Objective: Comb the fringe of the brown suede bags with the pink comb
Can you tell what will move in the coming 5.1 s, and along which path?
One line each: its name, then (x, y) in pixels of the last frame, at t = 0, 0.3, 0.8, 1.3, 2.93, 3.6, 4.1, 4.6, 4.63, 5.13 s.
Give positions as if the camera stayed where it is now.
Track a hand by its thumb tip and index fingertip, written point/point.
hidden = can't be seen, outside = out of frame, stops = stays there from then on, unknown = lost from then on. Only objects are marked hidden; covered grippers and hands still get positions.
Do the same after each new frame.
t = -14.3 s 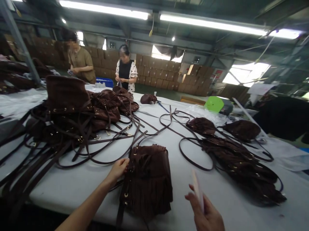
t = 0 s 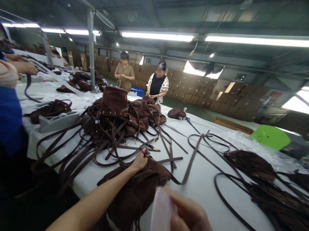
pink comb: (162, 212) (168, 181) (173, 201) (179, 222) (213, 229) (205, 229) (206, 217) outside outside outside
brown suede fringed bag: (135, 192) (135, 191) (134, 196) (135, 198) (150, 199) (160, 210) (157, 215) (154, 219) (155, 219) outside
left hand: (152, 153)/(152, 155) (137, 137)/(136, 139) (150, 203)/(156, 190) (139, 207)/(148, 198) (173, 172)/(171, 175) (210, 170)/(199, 175) unknown
right hand: (167, 202)/(158, 178) (170, 181)/(171, 175) unknown

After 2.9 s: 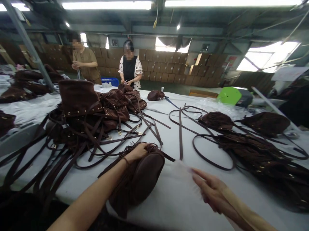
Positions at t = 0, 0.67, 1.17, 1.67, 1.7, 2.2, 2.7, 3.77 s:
pink comb: (188, 180) (179, 183) (179, 174) (192, 214) (191, 213) (224, 185) (161, 224) (180, 197)
brown suede fringed bag: (138, 176) (141, 183) (142, 187) (143, 190) (143, 191) (155, 198) (138, 198) (136, 194)
left hand: (154, 148)/(154, 151) (180, 136)/(173, 143) unknown
right hand: (190, 180)/(185, 174) (152, 157)/(155, 163) (168, 163)/(160, 162) (201, 218)/(190, 199) (203, 217)/(193, 198) (229, 191)/(226, 177) outside (146, 172)/(148, 172)

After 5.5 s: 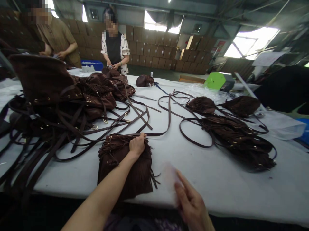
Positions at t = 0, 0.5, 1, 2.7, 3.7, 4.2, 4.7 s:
pink comb: (171, 181) (165, 154) (140, 154) (141, 167) (134, 167) (135, 168) (144, 168)
brown suede fringed bag: (127, 166) (128, 166) (116, 168) (129, 165) (128, 159) stops
left hand: (146, 136)/(145, 138) (149, 121)/(148, 129) (159, 138)/(162, 131) (150, 148)/(153, 142) (106, 182)/(107, 172) (102, 180)/(105, 177) (111, 184)/(110, 182)
right hand: (175, 188)/(172, 172) (163, 146)/(164, 137) (137, 143)/(140, 149) (146, 170)/(143, 169) (139, 172)/(136, 170) (141, 173)/(136, 170) (149, 175)/(143, 170)

